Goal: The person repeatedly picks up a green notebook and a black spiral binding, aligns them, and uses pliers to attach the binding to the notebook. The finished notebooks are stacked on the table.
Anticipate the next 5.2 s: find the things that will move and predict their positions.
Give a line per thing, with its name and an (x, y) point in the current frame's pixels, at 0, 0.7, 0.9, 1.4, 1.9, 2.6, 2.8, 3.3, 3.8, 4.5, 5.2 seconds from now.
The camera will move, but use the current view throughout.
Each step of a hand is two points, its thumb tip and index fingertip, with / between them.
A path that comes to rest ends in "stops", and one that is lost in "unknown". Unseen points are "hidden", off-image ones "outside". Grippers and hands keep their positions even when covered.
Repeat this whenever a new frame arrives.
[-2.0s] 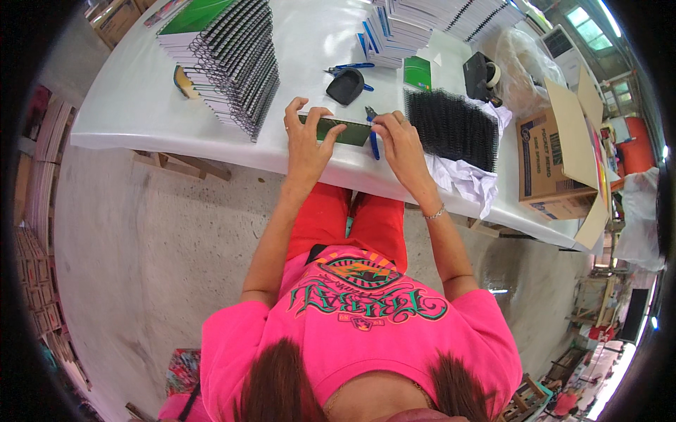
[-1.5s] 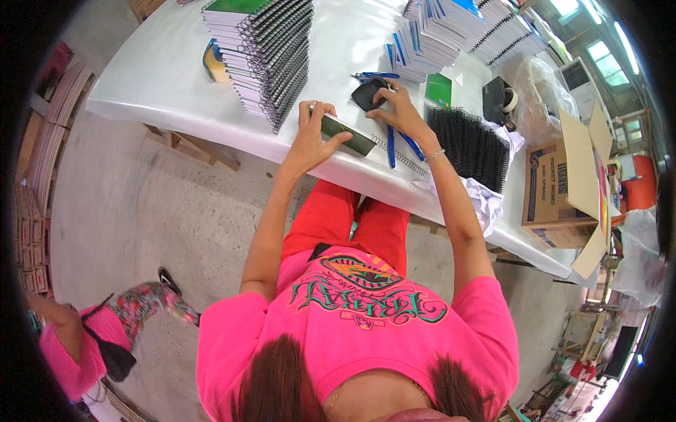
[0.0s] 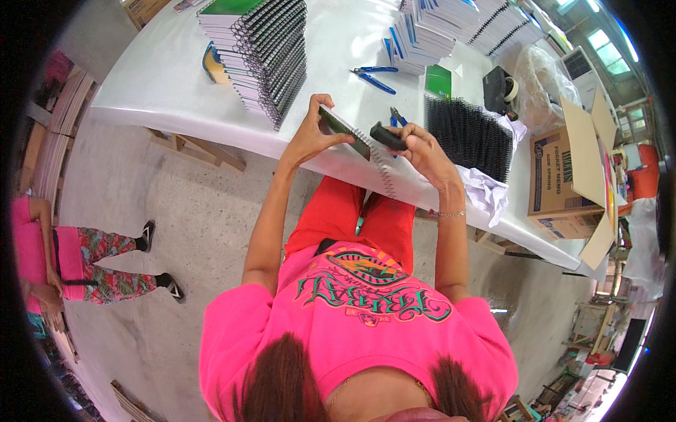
green pocket notebook: (344, 132) (347, 133) (344, 131) (347, 134) (347, 133) (349, 136) (348, 135) (359, 122) (358, 123) (356, 117) (355, 116)
black spiral binding coil: (377, 159) (382, 161) (381, 151) (374, 149) (365, 142) (359, 138) (357, 137) (365, 112) (365, 111) (353, 108) (352, 107)
black rounded rubber pad: (389, 137) (375, 130) (372, 123) (370, 120) (363, 119) (353, 118) (352, 111) (375, 94) stops
blue-handled pliers: (398, 122) (398, 122) (398, 122) (398, 122) (398, 122) (398, 122) (398, 122) (400, 131) (434, 125) (347, 148) (339, 149)
left hand: (355, 143)/(333, 106) (355, 147)/(329, 96) (353, 147)/(328, 96) (353, 146)/(334, 98) (352, 144)/(336, 97) (353, 145)/(339, 97) (354, 145)/(337, 94) (342, 118)/(331, 103) (339, 116)/(332, 114) (334, 123)/(334, 112) (324, 127)/(329, 114)
right hand: (404, 137)/(401, 143) (384, 146)/(387, 140) (374, 135)/(382, 129) (373, 134)/(380, 128) (372, 127)/(376, 126) (360, 128)/(365, 124) (364, 118)/(365, 116) (389, 129)/(408, 115) (421, 131)/(441, 117) (340, 162)/(351, 132) (337, 163)/(344, 131)

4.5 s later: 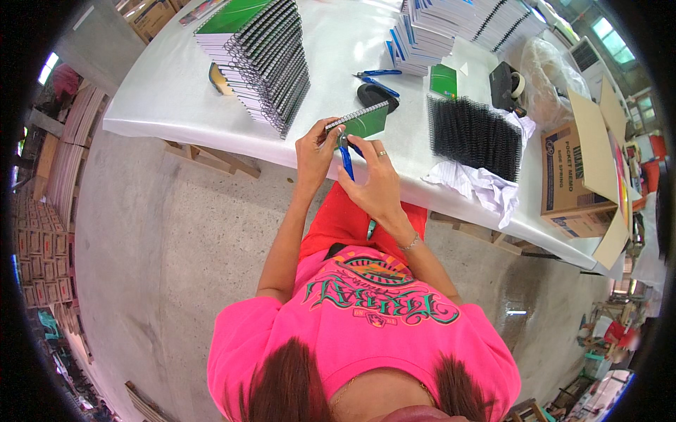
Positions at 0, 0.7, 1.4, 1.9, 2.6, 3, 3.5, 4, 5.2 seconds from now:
green pocket notebook: (360, 122) (359, 121) (359, 122) (336, 124) outside (240, 3) stops
black spiral binding coil: (357, 114) (356, 113) (355, 114) (332, 106) outside (262, 8) stops
blue-handled pliers: (349, 154) (342, 155) (352, 169) (407, 129) (404, 124) (403, 124) (402, 124) (409, 127) (409, 127)
left hand: (339, 129)/(338, 119) (329, 134)/(334, 121) (332, 136)/(336, 122) (316, 129)/(310, 117) outside (203, 8)/(199, 14) (205, 18)/(202, 23) (165, 63)/(160, 63) (342, 178)/(348, 174)
right hand: (345, 168)/(354, 138) (342, 169)/(347, 137) (356, 159)/(340, 154) (396, 127)/(407, 114) (391, 121)/(409, 111) (391, 121)/(408, 110) (396, 118)/(412, 104) (455, 76)/(453, 61) (444, 92)/(449, 75)

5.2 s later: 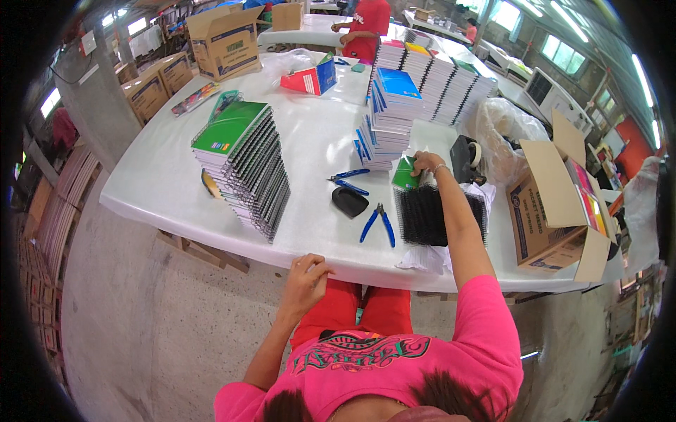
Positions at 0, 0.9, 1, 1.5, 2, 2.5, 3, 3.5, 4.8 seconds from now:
green pocket notebook: (407, 173) (444, 147) (438, 158) (350, 238) (334, 236) (334, 235) (334, 236) (331, 237) (325, 236)
black spiral binding coil: hidden hidden hidden hidden (484, 227) (487, 228) (501, 222) (484, 206) (375, 238)
left hand: (325, 274)/(330, 271) (332, 396)/(362, 385) (369, 328)/(386, 298) (329, 235)/(337, 224) (335, 239)/(331, 227) (358, 240)/(332, 227) (354, 238)/(335, 227) stops
right hand: (412, 177)/(416, 159) (462, 146)/(465, 135) (453, 162)/(460, 149) (447, 219)/(452, 213) (472, 236)/(481, 233) (480, 236)/(484, 237) (500, 224)/(500, 221) (484, 214)/(490, 207) (364, 232)/(364, 228)

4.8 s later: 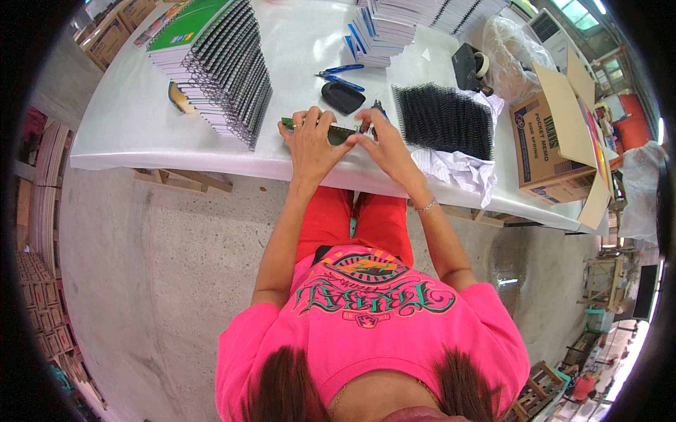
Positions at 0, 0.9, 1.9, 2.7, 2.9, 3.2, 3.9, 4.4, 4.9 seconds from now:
green pocket notebook: (320, 132) (325, 135) (325, 142) (340, 146) stops
black spiral binding coil: (374, 138) (382, 151) (376, 165) (386, 175) (402, 169) (392, 174) (395, 175) (393, 176) (386, 173)
black rounded rubber pad: (342, 97) (342, 97) (368, 120) (372, 152) (379, 149) (375, 151) (378, 146) (395, 156) (383, 147)
left hand: (352, 139)/(330, 124) (333, 138)/(305, 117) (335, 149)/(305, 122) (350, 155)/(321, 125) (354, 152)/(324, 122) (356, 155)/(327, 124) (355, 158)/(327, 125) (356, 160)/(320, 114) (355, 158)/(320, 112)
right hand: (361, 131)/(360, 126) (361, 121)/(354, 113) (384, 105)/(377, 115) (388, 155)/(375, 153) (402, 151)/(382, 150) (393, 149)/(381, 153) (394, 155)/(390, 152) (419, 163)/(412, 156) (395, 160)/(400, 155)

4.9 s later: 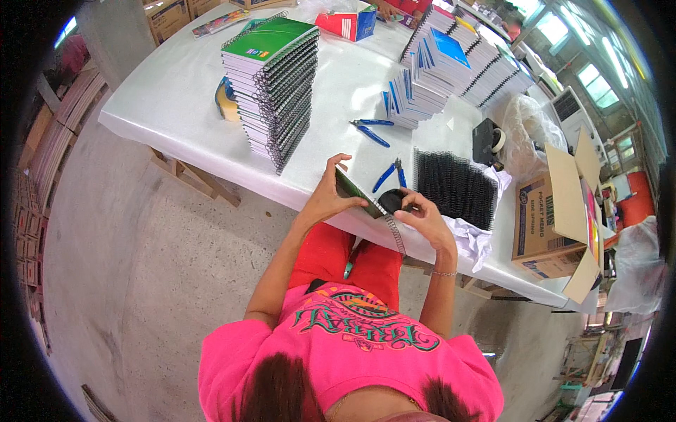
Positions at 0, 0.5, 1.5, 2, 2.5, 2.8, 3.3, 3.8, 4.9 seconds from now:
green pocket notebook: (359, 192) (358, 196) (360, 193) (363, 195) (362, 193) (361, 191) (360, 183) (344, 171) (356, 168)
black spiral binding coil: (392, 225) (387, 216) (385, 213) (389, 208) (381, 198) (373, 196) (366, 174) (346, 161) (354, 160)
black rounded rubber pad: (394, 202) (393, 205) (385, 192) (386, 184) (381, 184) (370, 178) (369, 148) (389, 157) (389, 157)
blue-handled pliers: (393, 174) (393, 174) (393, 174) (393, 174) (393, 174) (393, 174) (393, 174) (389, 179) (336, 192)
left hand: (367, 206)/(346, 156) (367, 207)/(347, 160) (366, 206)/(351, 159) (372, 206)/(360, 162) (371, 204)/(358, 161) (369, 205)/(357, 160) (358, 182)/(343, 154) (325, 170)/(318, 159) (323, 170)/(331, 157)
right hand: (402, 215)/(407, 211) (405, 214)/(409, 211) (392, 202)/(395, 202) (393, 195)/(399, 192) (396, 189)/(397, 189) (381, 190)/(386, 188) (372, 154)/(378, 147) (372, 184)/(403, 161) (332, 202)/(337, 171)

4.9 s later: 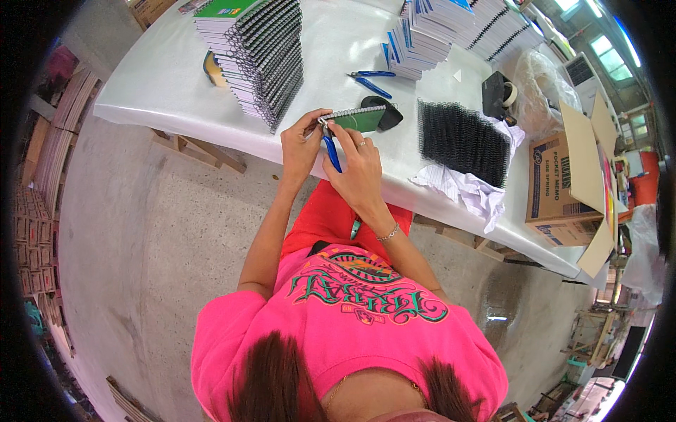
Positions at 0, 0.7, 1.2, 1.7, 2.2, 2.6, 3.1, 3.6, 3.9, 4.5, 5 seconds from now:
green pocket notebook: (355, 120) (353, 117) (256, 15) outside outside outside stops
black spiral binding coil: (353, 112) (351, 110) outside outside outside stops
blue-handled pliers: (331, 146) (348, 159) (388, 127) stops
left hand: (320, 125)/(328, 111) (324, 125)/(328, 110) (198, 25)/(186, 1) outside outside outside outside outside outside outside (316, 87)/(337, 83)
right hand: (330, 158)/(334, 125) (341, 152)/(338, 136) (379, 125)/(387, 109) (374, 127)/(382, 111) (374, 130)/(383, 115) (375, 129)/(383, 115) (375, 131)/(384, 118) (374, 132)/(385, 119) (374, 131)/(383, 119) (375, 129)/(384, 121) (387, 126)/(388, 125)

